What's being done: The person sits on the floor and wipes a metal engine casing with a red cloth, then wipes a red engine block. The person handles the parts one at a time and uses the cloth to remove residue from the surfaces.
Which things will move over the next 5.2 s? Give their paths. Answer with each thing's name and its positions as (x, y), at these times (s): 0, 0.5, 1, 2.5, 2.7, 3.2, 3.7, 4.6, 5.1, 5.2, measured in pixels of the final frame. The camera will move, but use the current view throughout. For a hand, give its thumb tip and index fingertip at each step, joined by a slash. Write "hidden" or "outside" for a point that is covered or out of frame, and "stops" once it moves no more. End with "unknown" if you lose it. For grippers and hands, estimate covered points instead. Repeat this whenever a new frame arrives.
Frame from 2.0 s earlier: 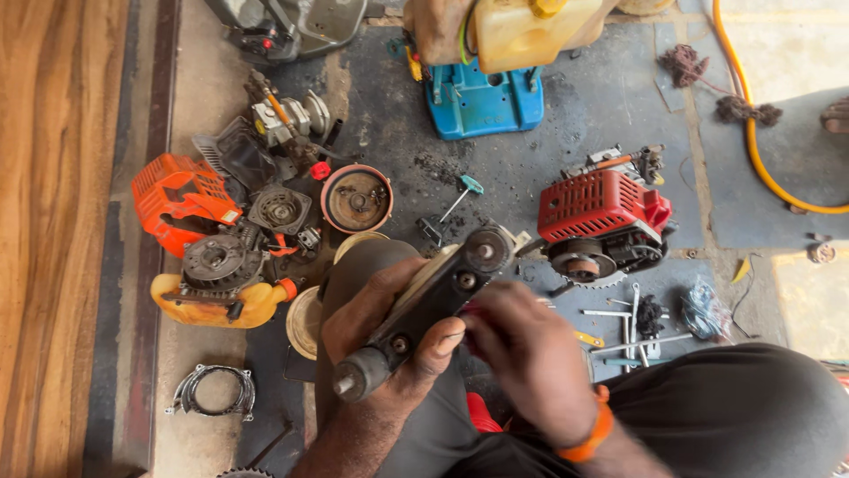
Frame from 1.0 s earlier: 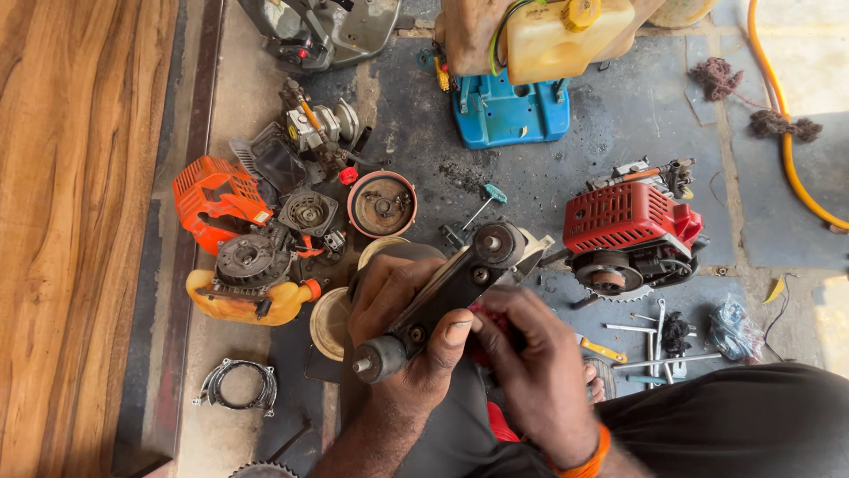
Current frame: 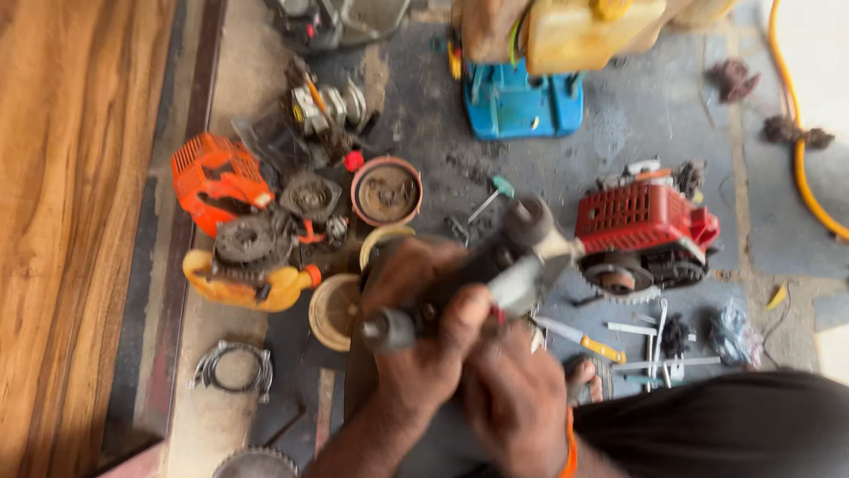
silver metal engine casing with black mounting bracket: (488, 279) (491, 272) (472, 263) (492, 288) (487, 286) (485, 275) (480, 277) (475, 275) (488, 281) (495, 278)
dark red cleaning cloth: (499, 319) (488, 315) (478, 312) hidden hidden hidden (485, 308) (501, 300) hidden hidden
left hand: (493, 291)/(471, 274) (497, 284)/(474, 265) (464, 278)/(455, 261) (502, 306)/(480, 280) (494, 292)/(470, 274) (494, 289)/(470, 272) (476, 288)/(466, 269) (429, 270)/(452, 265) (483, 288)/(471, 266) (486, 288)/(469, 265)
right hand: (472, 355)/(464, 338) (489, 332)/(484, 309) (461, 345)/(458, 319) (489, 341)/(490, 330) (464, 353)/(470, 342) (484, 334)/(481, 308) (494, 330)/(487, 306) (531, 328)/(514, 297) (499, 364)/(475, 326) (511, 353)/(489, 311)

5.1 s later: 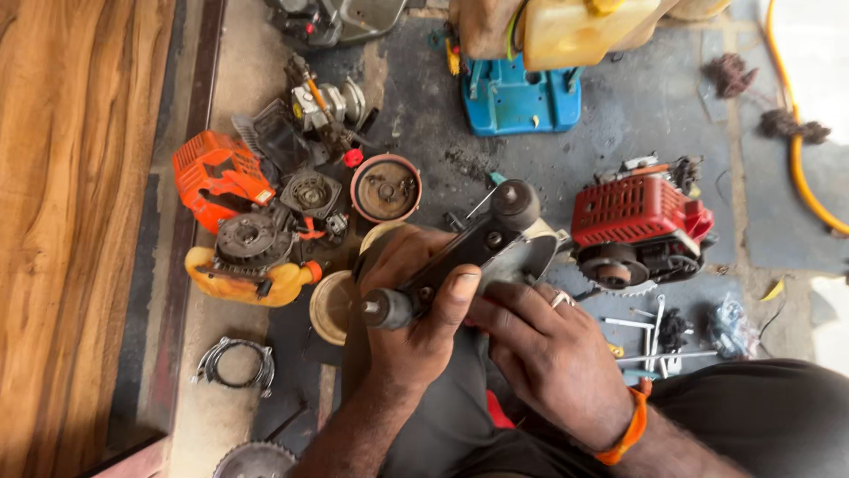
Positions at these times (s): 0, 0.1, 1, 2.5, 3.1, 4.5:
silver metal engine casing with black mounting bracket: (484, 266) (491, 263) (484, 258) (420, 163) (456, 173) (544, 208)
dark red cleaning cloth: hidden hidden hidden (476, 354) (530, 329) (512, 287)
left hand: (479, 272)/(469, 252) (482, 272)/(466, 252) (466, 259)/(457, 249) (300, 117)/(367, 140) (374, 117)/(404, 134) (533, 216)/(520, 218)
right hand: (496, 349)/(472, 311) (507, 337)/(486, 298) (499, 341)/(475, 303) (481, 307)/(448, 318) (581, 299)/(555, 291) (500, 301)/(498, 266)

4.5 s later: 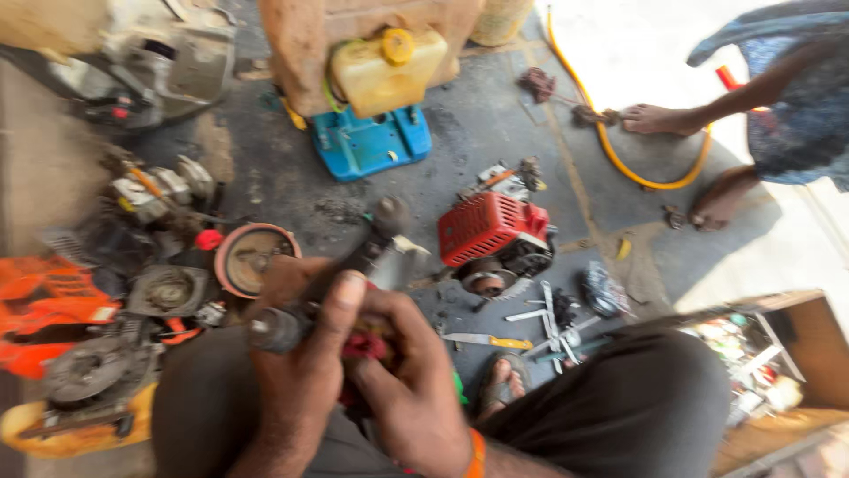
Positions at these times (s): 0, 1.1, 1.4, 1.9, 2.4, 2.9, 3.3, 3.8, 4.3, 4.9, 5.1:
silver metal engine casing with black mounting bracket: (365, 266) (381, 273) (386, 290) (374, 277) (351, 284) (316, 283) (332, 284) (358, 308) (390, 344) (393, 341) (401, 342)
dark red cleaning cloth: (365, 348) (387, 340) (404, 365) (394, 330) (380, 327) (466, 317) (441, 333) (371, 276) (392, 296) (384, 276) (406, 282)
left hand: (352, 279)/(347, 280) (367, 288)/(360, 288) (392, 310)/(372, 290) (365, 294)/(356, 291) (332, 272)/(331, 274) (219, 253)/(257, 272) (241, 249)/(287, 280) (301, 251)/(343, 283) (344, 268)/(370, 304) (344, 264)/(372, 296) (356, 269)/(384, 295)
right hand: (357, 366)/(344, 331) (405, 371)/(372, 331) (398, 354)/(386, 333) (407, 352)/(384, 326) (395, 369)/(372, 337) (498, 288)/(470, 275) (448, 331)/(423, 299) (377, 285)/(370, 249) (407, 290)/(399, 253) (385, 310)/(384, 282) (386, 296)/(403, 270)

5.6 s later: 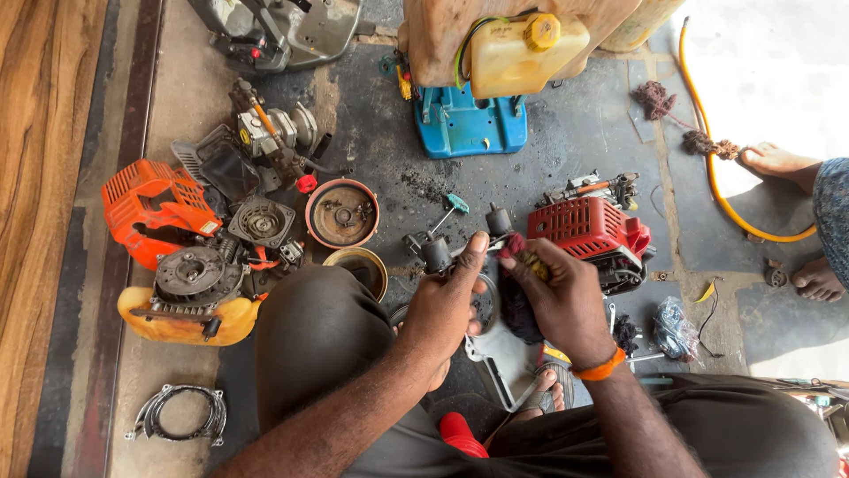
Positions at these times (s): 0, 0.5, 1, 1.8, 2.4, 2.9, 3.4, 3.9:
silver metal engine casing with black mounting bracket: (494, 321) (495, 327) (496, 314) (520, 273) (541, 276) (528, 264) (507, 270) (500, 274)
dark red cleaning cloth: (523, 272) (524, 275) (556, 291) (486, 303) hidden hidden (496, 322) (502, 314)
left hand: (482, 245)/(487, 277) (487, 247)/(488, 278) (483, 244)/(488, 273) (489, 241)/(495, 257) (523, 266)/(508, 271) (518, 275)/(504, 266) (491, 280)/(491, 268) (494, 277)/(496, 264)
right hand: (504, 265)/(519, 263) (507, 269)/(529, 261) (550, 264)/(548, 244) (525, 363)/(480, 317) (484, 343)/(481, 321) (480, 336)/(487, 302) (477, 338)/(498, 298) (484, 339)/(503, 309)

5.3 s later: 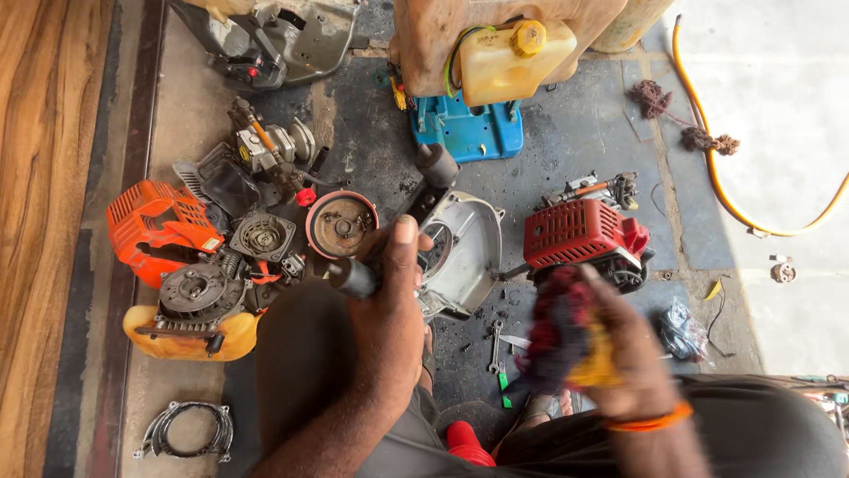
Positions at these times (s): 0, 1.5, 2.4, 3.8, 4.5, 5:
silver metal engine casing with black mounting bracket: (451, 252) (486, 282) (481, 270) (501, 288) (512, 301) (472, 292)
dark red cleaning cloth: (564, 332) (463, 320) (467, 326) (541, 412) (532, 398) (616, 374)
left hand: (404, 231)/(421, 250) (443, 243)/(468, 273) (441, 244)/(461, 258) (408, 209)/(467, 255) (475, 245)/(502, 258) (413, 228)/(464, 238)
right hand: (591, 259)/(558, 274) (476, 368)/(453, 327) (476, 364)/(459, 328) (541, 356)/(524, 334) (532, 382)/(563, 328) (665, 292)/(595, 287)

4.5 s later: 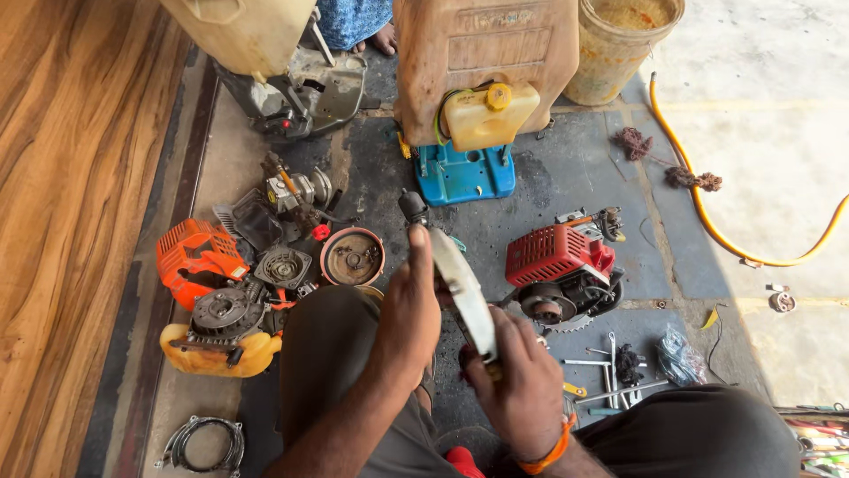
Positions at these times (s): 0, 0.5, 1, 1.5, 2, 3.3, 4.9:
silver metal engine casing with black mounting bracket: (458, 285) (428, 281) (410, 269) (409, 275) (405, 280) (442, 318) (423, 305)
dark red cleaning cloth: (475, 365) (541, 343) (421, 305) (405, 312) (462, 326) (509, 288) (524, 374)
left hand: (421, 237)/(455, 256) (381, 230)/(424, 240) (359, 232)/(418, 248) (360, 230)/(414, 247) (346, 232)/(393, 242) (421, 272)/(442, 306) (338, 240)/(420, 262)
right hand: (477, 355)/(498, 306) (570, 271)/(527, 276) (396, 362)/(380, 318) (408, 362)/(390, 323) (475, 343)/(468, 305) (522, 282)/(510, 249) (532, 322)/(514, 317)

